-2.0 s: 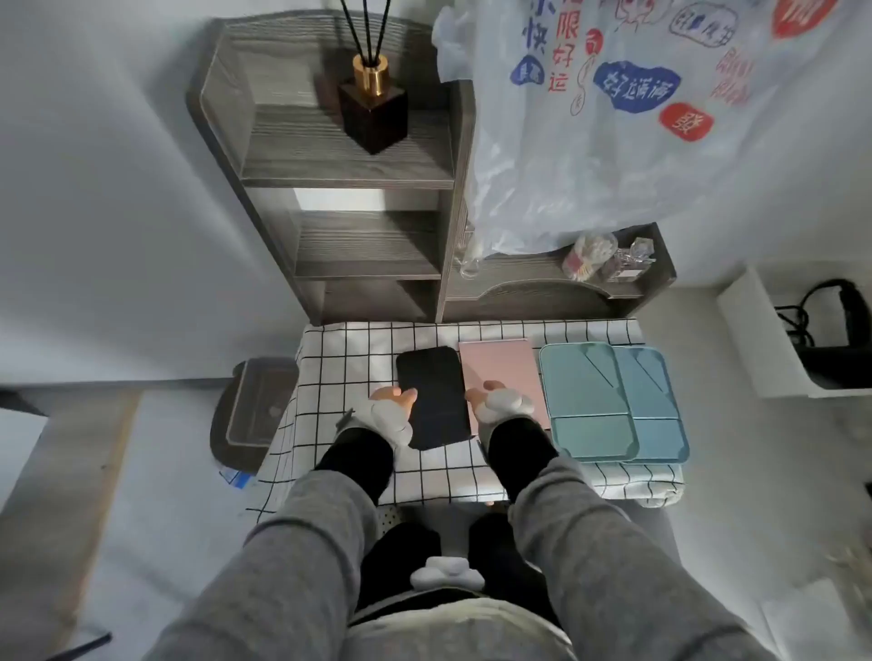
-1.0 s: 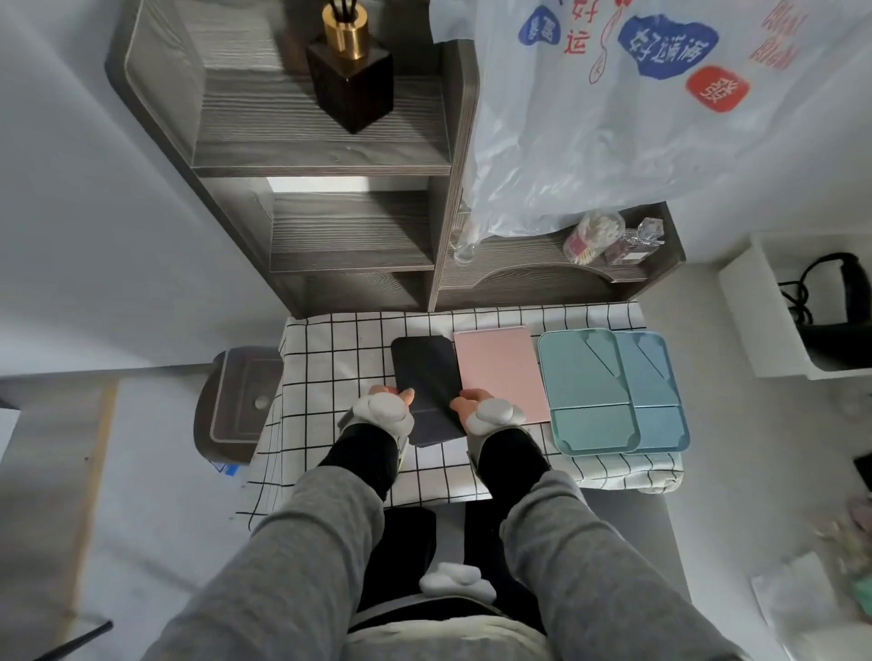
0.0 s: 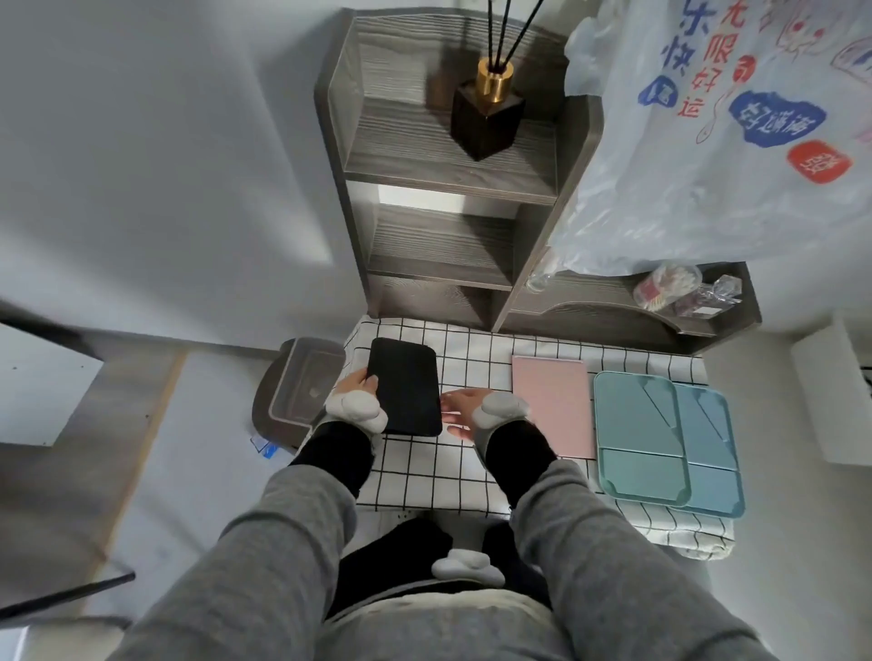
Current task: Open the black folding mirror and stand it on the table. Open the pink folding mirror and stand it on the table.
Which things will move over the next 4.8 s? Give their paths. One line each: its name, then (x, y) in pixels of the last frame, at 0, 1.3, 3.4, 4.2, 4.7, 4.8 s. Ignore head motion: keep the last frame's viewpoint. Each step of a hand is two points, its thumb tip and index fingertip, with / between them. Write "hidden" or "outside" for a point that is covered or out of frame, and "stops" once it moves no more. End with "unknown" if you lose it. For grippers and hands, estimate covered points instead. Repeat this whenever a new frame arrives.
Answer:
left hand: (372, 382)/(373, 383) (363, 342)/(370, 350) (381, 436)/(371, 414) (468, 430)/(454, 422) (511, 435)/(501, 428) (518, 438)/(506, 426)
right hand: (449, 400)/(440, 402) (419, 353)/(421, 346) (420, 342)/(419, 337) (528, 385)/(526, 370) (579, 418)/(588, 403) (581, 422)/(593, 404)

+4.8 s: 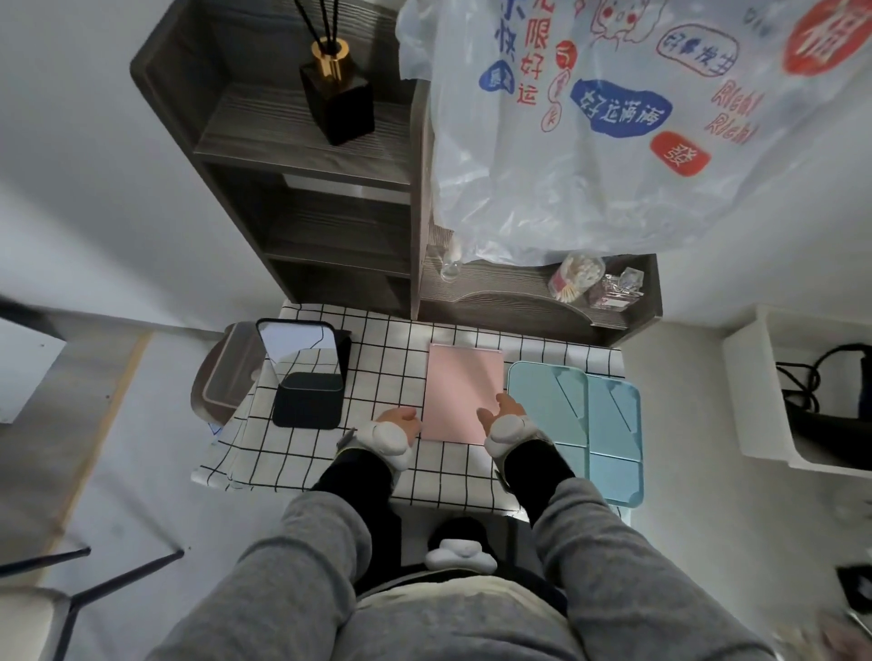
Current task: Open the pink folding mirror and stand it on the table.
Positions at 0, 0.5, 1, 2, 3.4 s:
pink folding mirror: (463, 394) (465, 394) (466, 391) (431, 386) (433, 361)
left hand: (418, 424)/(413, 413) (424, 422)/(419, 412) (431, 424)/(429, 420) (412, 372)/(418, 374) (447, 348)/(410, 339)
right hand: (483, 410)/(503, 394) (484, 414)/(499, 410) (478, 413)/(497, 405) (444, 381)/(444, 381) (446, 342)/(454, 369)

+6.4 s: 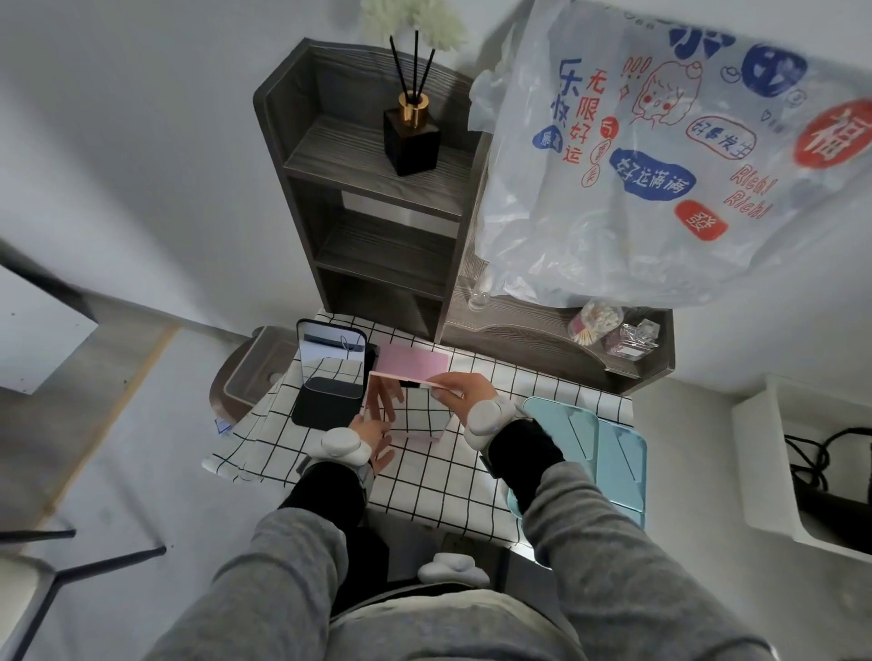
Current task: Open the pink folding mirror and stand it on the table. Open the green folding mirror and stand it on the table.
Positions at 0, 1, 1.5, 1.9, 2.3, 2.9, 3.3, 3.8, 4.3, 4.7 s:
green folding mirror: (560, 447) (560, 447) (560, 447) (560, 447) (560, 447) (560, 447) (564, 467) (554, 475) stops
right hand: (434, 390)/(427, 384) (449, 382)/(443, 360) (483, 400)/(484, 380) (511, 415)/(511, 397) (538, 433)/(538, 415) (578, 463)/(583, 441) (589, 485)/(602, 468) (586, 490)/(586, 478) (588, 463)/(587, 448) (583, 448)/(592, 434)

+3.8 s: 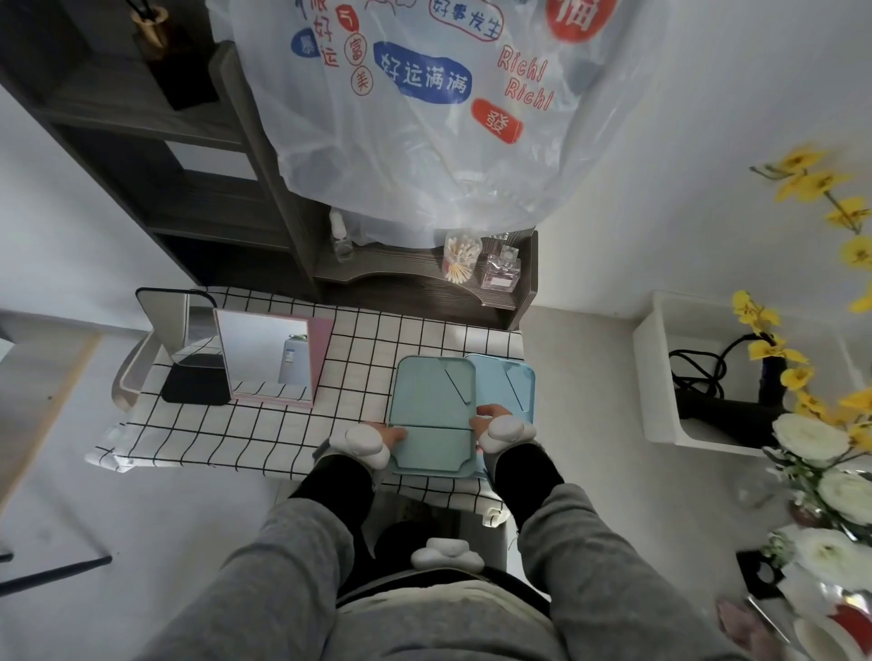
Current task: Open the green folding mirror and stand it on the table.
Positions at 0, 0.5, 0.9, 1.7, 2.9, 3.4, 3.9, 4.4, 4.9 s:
green folding mirror: (433, 414) (424, 406) (419, 407) (381, 359) (369, 354) (365, 361) (369, 365) (360, 362) (360, 362)
left hand: (403, 433)/(387, 438) (391, 420)/(381, 404) (380, 420)/(378, 402) (336, 363)/(335, 343) (319, 308)/(346, 333) (321, 306)/(342, 320) (342, 306)/(356, 303) (388, 328)/(405, 325) (430, 370)/(439, 372)
right hand: (470, 426)/(477, 416) (466, 398)/(470, 385) (455, 383)/(468, 370) (424, 363)/(424, 349) (422, 318)/(411, 344) (414, 322)/(405, 341) (435, 333)/(409, 350) (465, 356)/(447, 369) (492, 393)/(481, 389)

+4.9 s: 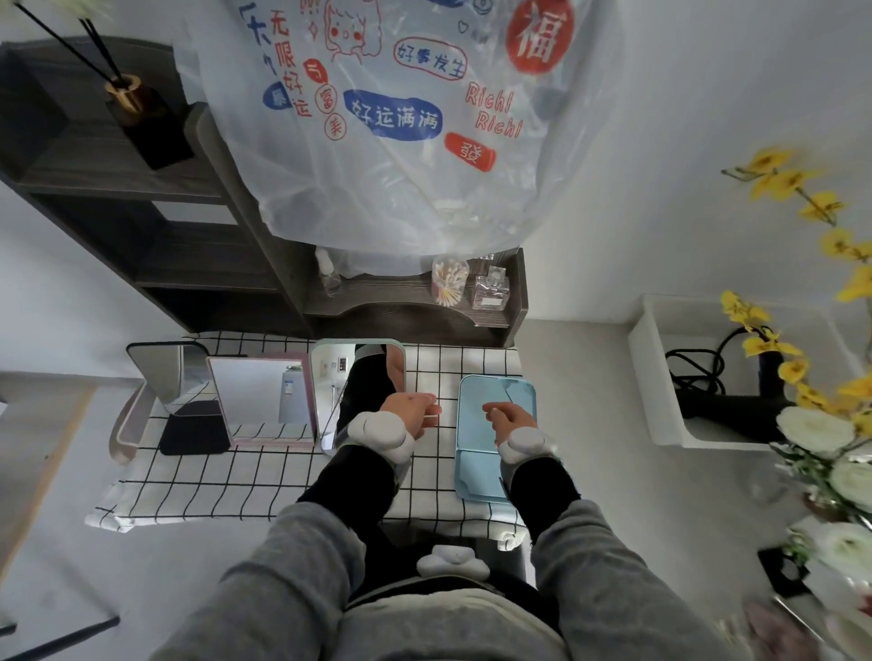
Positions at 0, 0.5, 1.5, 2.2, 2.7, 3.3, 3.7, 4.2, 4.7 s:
blue folding mirror: (495, 438) (495, 438) (493, 439) (499, 461) (505, 468) (496, 395) (506, 390) (491, 401) (486, 395)
left hand: (431, 398)/(439, 399) (453, 444)/(445, 442) (448, 455)/(446, 443) (461, 421)/(468, 399) (463, 387)/(452, 412) (466, 370)/(467, 386) (461, 348)/(474, 365) (461, 388)/(457, 388) (457, 390)/(445, 385)
right hand: (495, 414)/(483, 411) (530, 433)/(542, 419) (528, 432)/(527, 436) (516, 411)/(512, 419) (511, 408)/(506, 407) (543, 420)/(525, 412) (544, 401)/(533, 395) (521, 408)/(511, 405) (513, 407)/(521, 392)

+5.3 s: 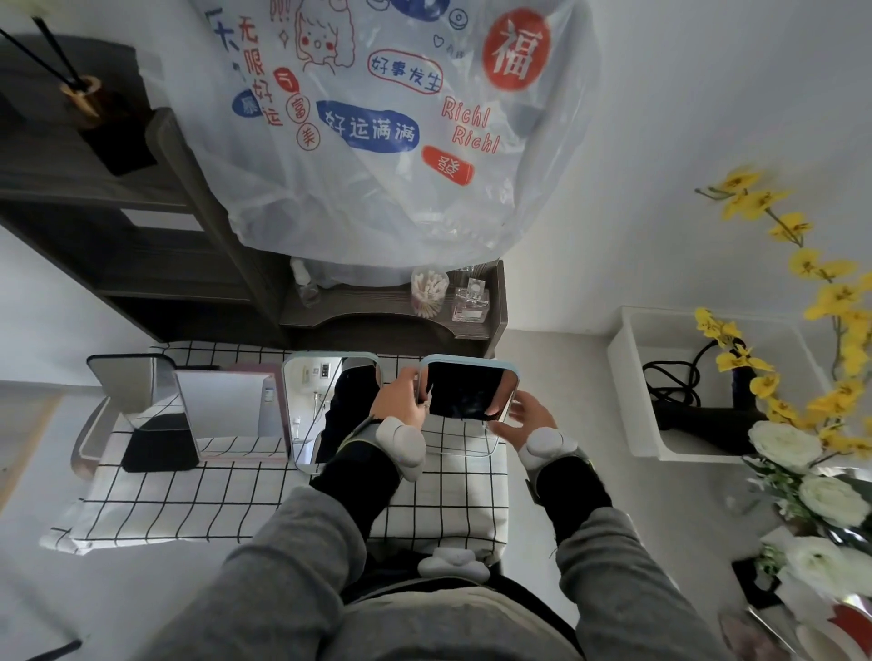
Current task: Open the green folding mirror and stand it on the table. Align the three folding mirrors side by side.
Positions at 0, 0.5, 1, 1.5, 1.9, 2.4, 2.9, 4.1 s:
green folding mirror: (332, 410) (332, 410) (336, 410) (332, 403) (341, 401) (329, 401) (313, 397) (313, 397)
left hand: (423, 395)/(418, 380) (367, 365)/(386, 361) (314, 366)/(331, 344) (298, 361)/(315, 342) (301, 358)/(319, 342) (307, 342)/(313, 335) (190, 338)/(213, 327) (114, 353)/(135, 353)
right hand: (488, 427)/(505, 399) (462, 452)/(466, 462) (357, 420)/(366, 396) (360, 401)/(361, 393) (360, 397)/(366, 392) (356, 375)/(374, 343) (278, 355)/(274, 334) (199, 367)/(190, 365)

